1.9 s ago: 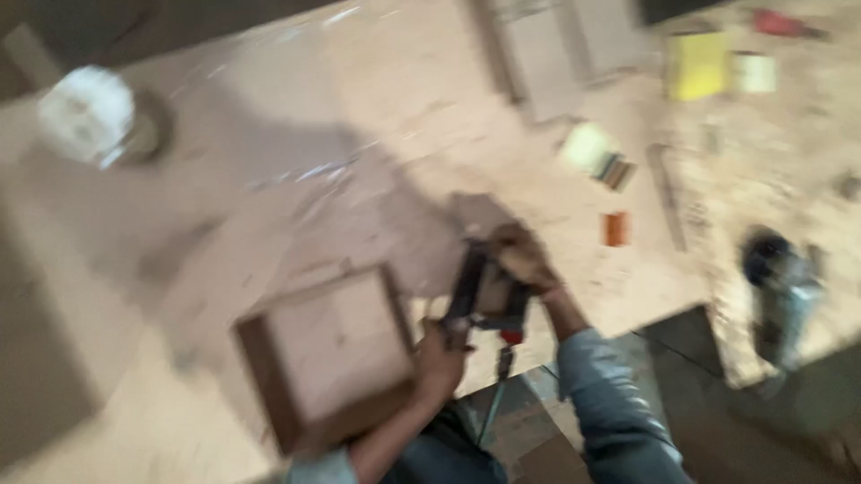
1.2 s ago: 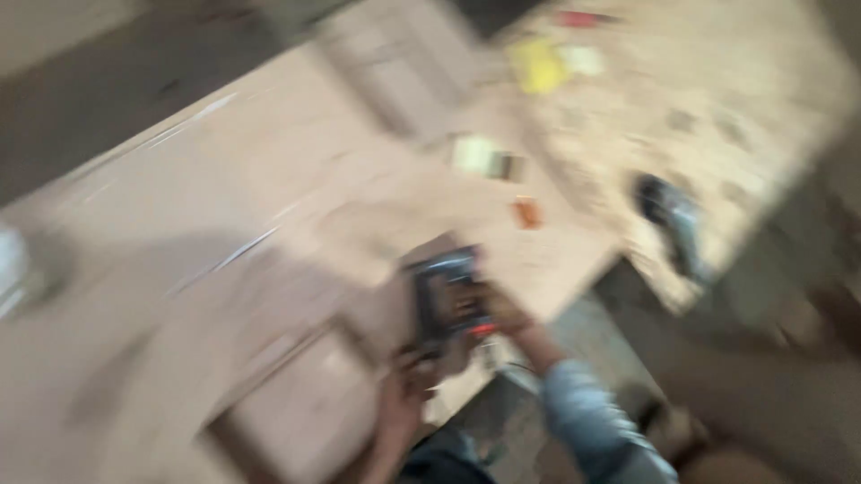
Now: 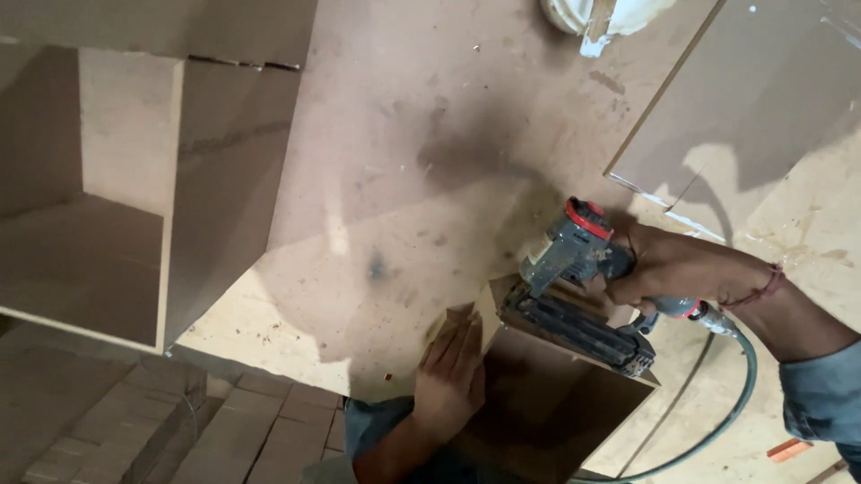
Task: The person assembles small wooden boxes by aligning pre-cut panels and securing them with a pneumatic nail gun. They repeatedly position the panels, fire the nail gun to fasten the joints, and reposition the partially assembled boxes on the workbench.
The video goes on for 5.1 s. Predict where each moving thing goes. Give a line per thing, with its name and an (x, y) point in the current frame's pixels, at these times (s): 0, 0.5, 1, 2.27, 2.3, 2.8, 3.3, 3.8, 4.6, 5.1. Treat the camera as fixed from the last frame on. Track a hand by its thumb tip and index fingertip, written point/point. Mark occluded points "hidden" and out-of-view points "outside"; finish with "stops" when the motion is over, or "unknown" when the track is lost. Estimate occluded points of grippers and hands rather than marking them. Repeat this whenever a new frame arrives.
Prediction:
pneumatic nail gun: (589, 280) (586, 285) (579, 293) (435, 353) (435, 352) (433, 356) (427, 354) (428, 361) outside outside
small wooden box frame: (552, 393) (548, 397) (521, 413) outside outside outside outside outside outside outside
left hand: (475, 358)/(476, 318) (473, 360)/(473, 318) (456, 371)/(459, 330) (382, 308)/(416, 309) (383, 308)/(416, 308) (382, 317)/(407, 312) (380, 317)/(403, 316) (378, 317)/(394, 316) (410, 434)/(446, 436) (417, 441)/(456, 455)
right hand: (608, 298)/(585, 259) (603, 308)/(580, 264) (631, 323)/(592, 316) (369, 369)/(441, 356) (368, 370)/(440, 357) (359, 376)/(437, 360) (353, 379)/(435, 361) (351, 381)/(431, 366) outside outside

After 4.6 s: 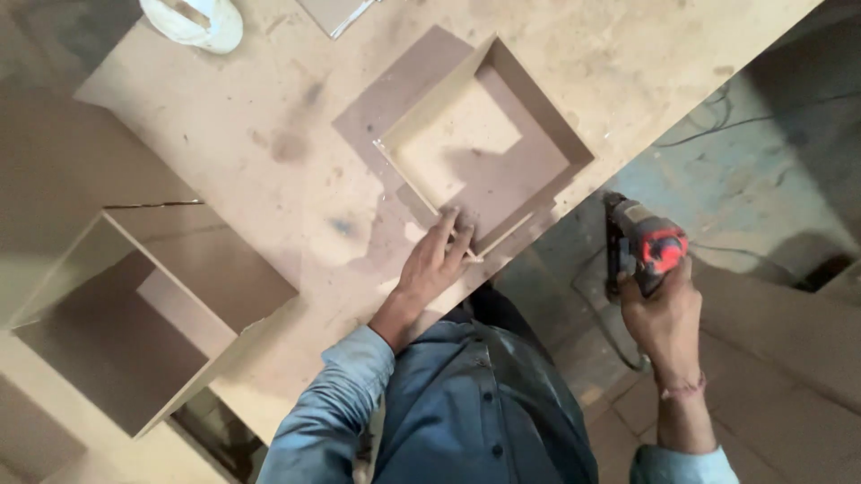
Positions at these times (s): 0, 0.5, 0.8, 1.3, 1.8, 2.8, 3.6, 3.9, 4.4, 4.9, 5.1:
pneumatic nail gun: (640, 245) (609, 328) (564, 315) (555, 306) (563, 309) (567, 321) (509, 301) (499, 296) (492, 294) (489, 283) (485, 281)
small wooden box frame: (484, 148) (500, 165) (485, 162) (475, 160) (476, 158) (478, 149) (501, 160) stops
left hand: (473, 261)/(469, 227) (481, 258)/(499, 228) (476, 234)/(510, 230) (476, 232)/(508, 226) (485, 244)/(518, 225) (501, 233)/(519, 226) (473, 283)/(464, 264) (474, 280)/(464, 263) (474, 279)/(464, 264) (474, 273)/(464, 257) (474, 271)/(463, 254)
right hand: (619, 284)/(649, 272) (568, 317)/(564, 317) (519, 305)/(515, 295) (507, 304)/(505, 294) (509, 310)/(507, 295) (508, 312)/(509, 298) (458, 326)/(489, 291) (460, 323)/(491, 290) (463, 325)/(493, 287) (462, 319)/(491, 284) (463, 317)/(492, 281)

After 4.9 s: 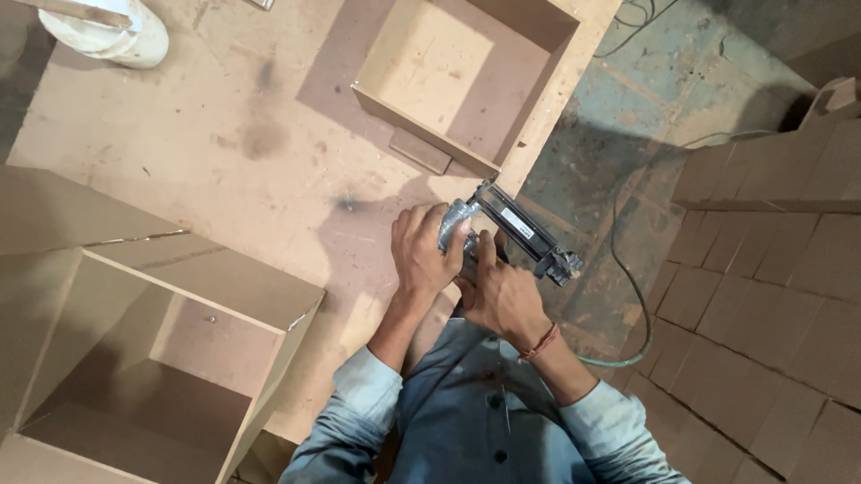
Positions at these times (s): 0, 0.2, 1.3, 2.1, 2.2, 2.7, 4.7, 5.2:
pneumatic nail gun: (500, 229) (499, 228) outside outside stops
small wooden box frame: (464, 81) (464, 81) (492, 53) (497, 26) (469, 2) (142, 231) hidden hidden
left hand: (465, 223)/(449, 206) (465, 220)/(448, 203) (523, 176)/(508, 148) (507, 180)/(494, 168) (496, 207)/(476, 194) (264, 377)/(136, 443) unknown
right hand: (462, 279)/(487, 231) (462, 277)/(487, 227) outside outside outside (231, 218)/(147, 175) outside unknown

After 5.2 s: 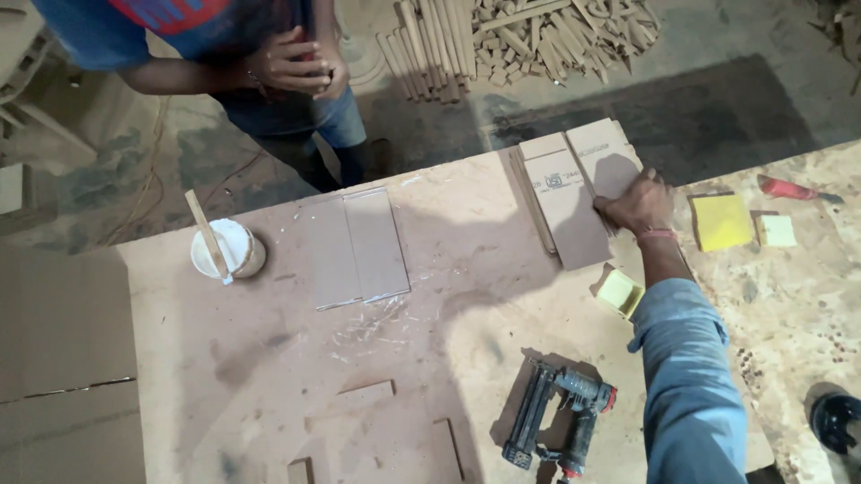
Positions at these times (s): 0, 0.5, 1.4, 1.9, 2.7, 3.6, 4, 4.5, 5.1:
wooden side panel: hidden hidden (316, 464) (323, 458) outside outside outside stops
wooden side panel: hidden hidden (427, 462) (410, 468) (410, 468) (410, 468) (424, 477) (443, 463) (448, 463)
glue-edged wooden panel: (378, 243) (378, 243) (378, 243) (372, 241) (340, 368) (352, 411) (367, 411) (375, 406) (376, 405)
left hand: (298, 453)/(285, 437) (380, 480)/(381, 453) outside/(324, 477) outside/(319, 470) (327, 459)/(298, 430) (311, 469)/(297, 422) (311, 467)/(300, 419) (314, 460)/(303, 417) (313, 463)/(307, 416)
right hand: (596, 200)/(650, 174) (506, 421)/(498, 400) (453, 459)/(470, 445) (378, 274)/(418, 252) (383, 359)/(369, 347) (389, 416)/(366, 405) (407, 415)/(410, 382) (442, 432)/(433, 376) (437, 432)/(424, 383)

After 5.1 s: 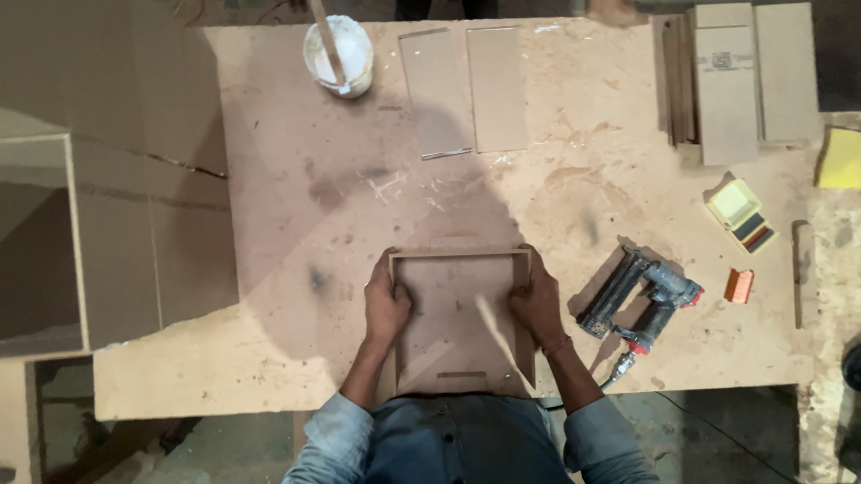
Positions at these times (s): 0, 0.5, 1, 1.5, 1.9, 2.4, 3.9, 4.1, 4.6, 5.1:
wooden side panel: (396, 320) (393, 318) (393, 308) (393, 308) (393, 308) (405, 310) (409, 297) (412, 291) (422, 338) (422, 338)
glue-edged wooden panel: (496, 89) (496, 89) (494, 67) (592, 188) (577, 446) (472, 394) (473, 365) (473, 355) (503, 404) (484, 416)
left hand: (393, 290)/(391, 246) (392, 286)/(386, 243) (337, 298)/(313, 278) (330, 291)/(323, 266) (381, 355)/(401, 316) (386, 410)/(421, 369) (404, 371)/(416, 353) (406, 363)/(419, 343) (500, 413)/(509, 381) (553, 419)/(561, 377)
right hand: (521, 291)/(520, 243) (517, 280)/(523, 237) (468, 102)/(518, 68) (607, 209)/(591, 185) (573, 440)/(573, 429) (477, 398)/(482, 389) (471, 360)/(485, 368) (474, 347)/(488, 361) (546, 394)/(550, 381) (554, 404)/(547, 401)

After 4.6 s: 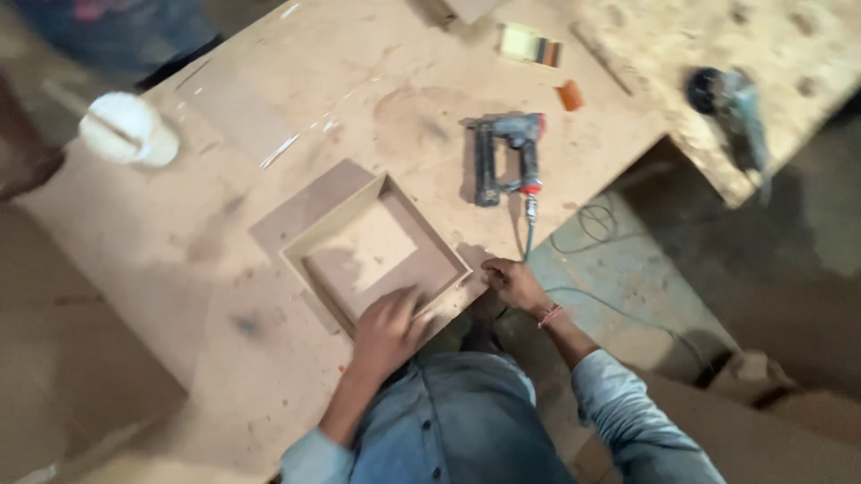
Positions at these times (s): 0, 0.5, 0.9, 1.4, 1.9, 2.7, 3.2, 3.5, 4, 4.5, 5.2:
pneumatic nail gun: (506, 155) (506, 155) (506, 155) (506, 150) (538, 250) (529, 261) (530, 257) (531, 258) (532, 256) (532, 256) (543, 266)
glue-edged wooden panel: (428, 307) (433, 333) (435, 339) (434, 332) (436, 329) (438, 326) (440, 326) (443, 329) (444, 328) (438, 321) (449, 304)
left hand: (429, 315)/(415, 286) (492, 290)/(467, 253) (489, 294)/(469, 256) (478, 289)/(462, 249) (486, 285)/(463, 247) (482, 293)/(463, 244) (488, 272)/(458, 243) (489, 273)/(459, 246) (478, 268)/(450, 242) (475, 256)/(450, 233) (495, 289)/(494, 292)
right hand: (486, 279)/(483, 268) (492, 280)/(486, 282) (495, 281)/(485, 283) (524, 156)/(542, 141) (549, 239)/(544, 239) (546, 258)/(539, 255) (549, 254)/(539, 253) (549, 255)/(538, 254) (552, 253)/(539, 250) (553, 251)/(540, 247) (548, 287)/(527, 253)

